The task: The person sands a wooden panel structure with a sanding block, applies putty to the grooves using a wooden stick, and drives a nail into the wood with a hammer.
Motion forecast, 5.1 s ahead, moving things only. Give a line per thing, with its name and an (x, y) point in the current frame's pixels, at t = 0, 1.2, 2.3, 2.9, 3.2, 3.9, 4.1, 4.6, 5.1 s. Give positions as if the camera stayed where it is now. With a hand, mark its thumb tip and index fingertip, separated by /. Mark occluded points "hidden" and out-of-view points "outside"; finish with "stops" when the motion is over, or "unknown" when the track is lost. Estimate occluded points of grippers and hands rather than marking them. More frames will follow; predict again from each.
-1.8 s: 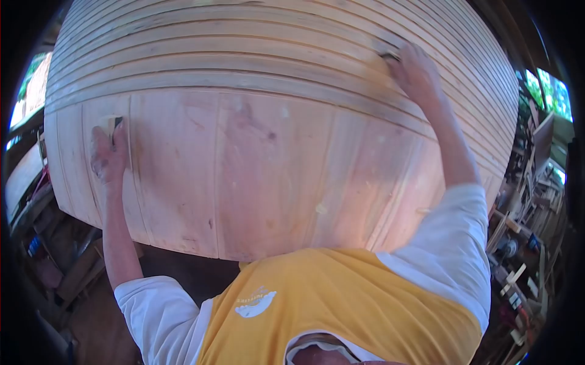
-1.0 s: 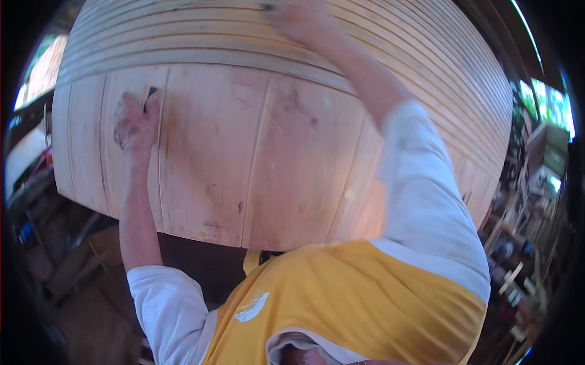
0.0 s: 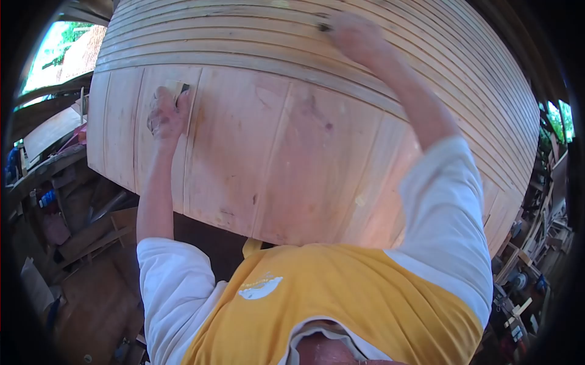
wooden sanding block: (178, 93) (119, 95) (119, 94) (121, 95) (120, 92) (139, 115) (131, 111) (130, 93) (122, 91)
dark folded sandpaper: (324, 27) (265, 16) (232, 15) (272, 18) (178, 17) (283, 1) outside (212, 11) (190, 17)
left hand: (186, 92)/(167, 96) (121, 96)/(109, 92) (120, 94)/(109, 91) (124, 96)/(111, 93) (124, 92)/(113, 88) (141, 109)/(140, 108) (138, 102)/(135, 97) (130, 94)/(116, 93) (123, 90)/(110, 92)
right hand: (328, 33)/(337, 25) (262, 22)/(277, 12) (231, 19)/(243, 12) (270, 22)/(281, 13) (178, 21)/(184, 12) (274, 10)/(278, 2) (306, 6)/outside (213, 15)/(225, 5) (203, 18)/(205, 14)

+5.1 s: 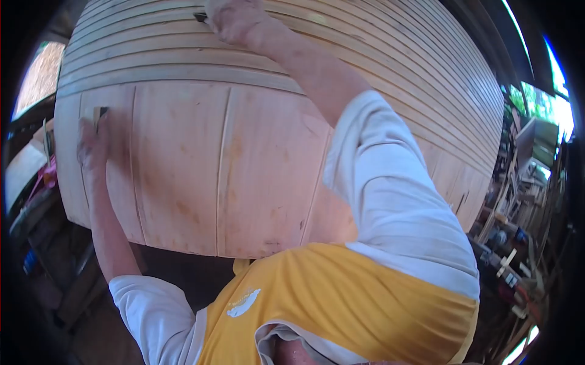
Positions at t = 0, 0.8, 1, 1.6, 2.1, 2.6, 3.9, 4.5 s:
wooden sanding block: (100, 117) (90, 119) (89, 119) (89, 119) (96, 119) (94, 120) (84, 119) (85, 119)
dark folded sandpaper: (201, 16) (409, 79) (342, 44) (307, 30) (235, 16) (275, 22) (211, 14) (157, 18)
left hand: (102, 116)/(83, 121) (99, 118)/(75, 123) (99, 116)/(74, 123) (98, 118)/(76, 123) (103, 116)/(80, 125) (103, 117)/(79, 126) (85, 117)/(68, 118) (89, 116)/(75, 124)
right hand: (219, 20)/(221, 15) (408, 78)/(417, 79) (345, 47)/(351, 41) (318, 41)/(319, 33) (247, 26)/(246, 18) (282, 32)/(280, 22) (211, 19)/(224, 8) (160, 23)/(178, 19)

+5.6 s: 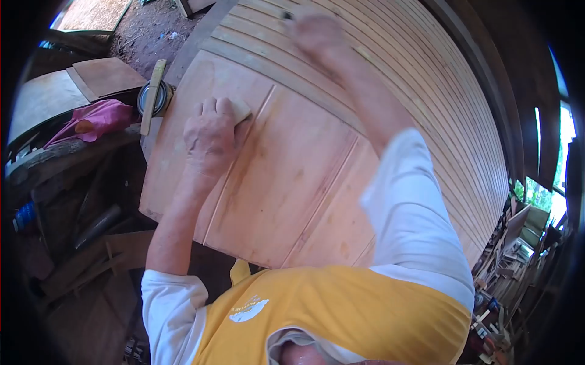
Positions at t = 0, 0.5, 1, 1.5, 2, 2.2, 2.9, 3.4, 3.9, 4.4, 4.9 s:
wooden sanding block: (238, 113) (239, 111) (238, 107) (241, 105) (238, 105) (235, 106) (238, 108) (224, 104) (203, 99) (196, 96) (229, 110)
dark folded sandpaper: (286, 16) (307, 33) (251, 9) (226, 2) (254, 9) (268, 14) (404, 101) (429, 131) (447, 154) (452, 158) (418, 120)
left hand: (248, 119)/(226, 110) (241, 120)/(225, 105) (240, 119)/(222, 107) (240, 121)/(222, 106) (242, 115)/(225, 106) (245, 111)/(222, 108) (254, 112)/(227, 108) (242, 110)/(216, 103) (220, 102)/(195, 90) (218, 103)/(188, 88) (242, 114)/(215, 102)
right hand: (288, 30)/(303, 29) (312, 40)/(322, 36) (256, 12)/(270, 9) (236, 8)/(249, 6) outside (285, 23)/(291, 18) (393, 99)/(403, 96) (425, 134)/(433, 133) (444, 151)/(446, 151) (444, 157)/(447, 157) (415, 122)/(423, 120)

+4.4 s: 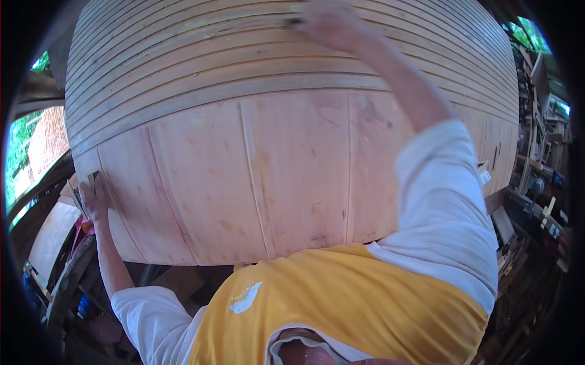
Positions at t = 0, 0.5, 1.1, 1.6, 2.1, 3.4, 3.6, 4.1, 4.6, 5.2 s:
wooden sanding block: (91, 182) (100, 179) (103, 174) (99, 174) (95, 177) (93, 177) (99, 191) stops
dark folded sandpaper: (293, 22) (215, 35) (68, 115) (334, 24) (190, 43) (102, 96) (124, 128) (130, 130) stops
flat wooden putty stick: (75, 198) (75, 198) (75, 198) (75, 198) (75, 198) (75, 198) (75, 198) (64, 198) (71, 108) (79, 96)
left hand: (97, 177)/(86, 181) (99, 180)/(88, 185) (100, 178)/(94, 185) (103, 177)/(91, 181) (94, 179)/(88, 187) (94, 187)/(85, 187) (74, 210)/(67, 213) (73, 217)/(71, 213) (82, 199)/(74, 194) (82, 198)/(76, 192)
right hand: (296, 30)/(312, 25) (201, 44)/(206, 33) (65, 118)/(71, 114) (329, 30)/(344, 28) (176, 53)/(179, 43) (88, 116)/(93, 106) (110, 144)/(114, 127) (65, 213)/(63, 197) (66, 120)/(69, 107) (75, 106)/(79, 93)

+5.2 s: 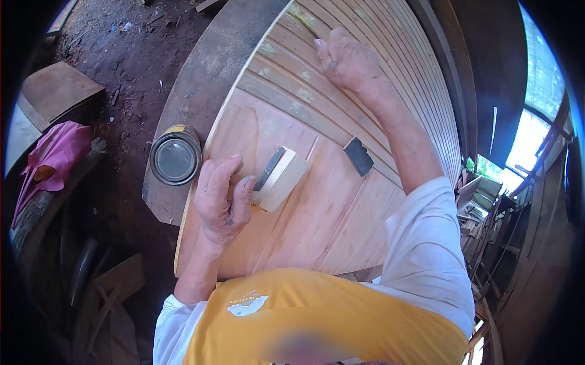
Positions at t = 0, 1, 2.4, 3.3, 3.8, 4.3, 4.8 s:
flat wooden putty stick: (305, 26) (299, 21) (321, 44) (170, 165) (235, 131) (324, 29) (316, 21)
round metal can lid: (175, 159) (175, 159) (177, 149) (146, 175) (158, 170) (187, 143) (186, 144)
left hand: (249, 178)/(239, 159) (205, 169)/(195, 149) (200, 140)/(181, 136) (143, 156)/(143, 148) (139, 154)/(146, 136) (199, 136)/(187, 123) (197, 135)/(184, 121)
right hand: (320, 44)/(339, 45) (309, 37)/(329, 37) (344, 71)/(350, 55) (191, 166)/(192, 162) (263, 140)/(267, 146) (344, 46)/(352, 49) (336, 40)/(351, 36)

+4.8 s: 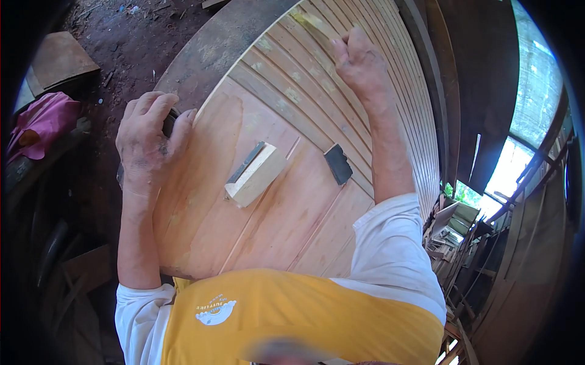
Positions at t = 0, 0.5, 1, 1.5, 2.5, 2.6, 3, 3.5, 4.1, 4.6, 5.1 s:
flat wooden putty stick: (315, 26) (311, 24) (311, 26) (313, 29) (312, 21) (321, 29) (306, 43) (301, 37) (302, 32) (309, 29) (310, 37)
right hand: (331, 46)/(346, 44) (327, 40)/(340, 39) (324, 45)/(337, 44) (332, 50)/(346, 50) (329, 35)/(343, 34) (335, 47)/(348, 47) (313, 62)/(328, 61) (312, 60)/(329, 59) (315, 53)/(332, 52) (326, 47)/(341, 49) (318, 56)/(334, 56)

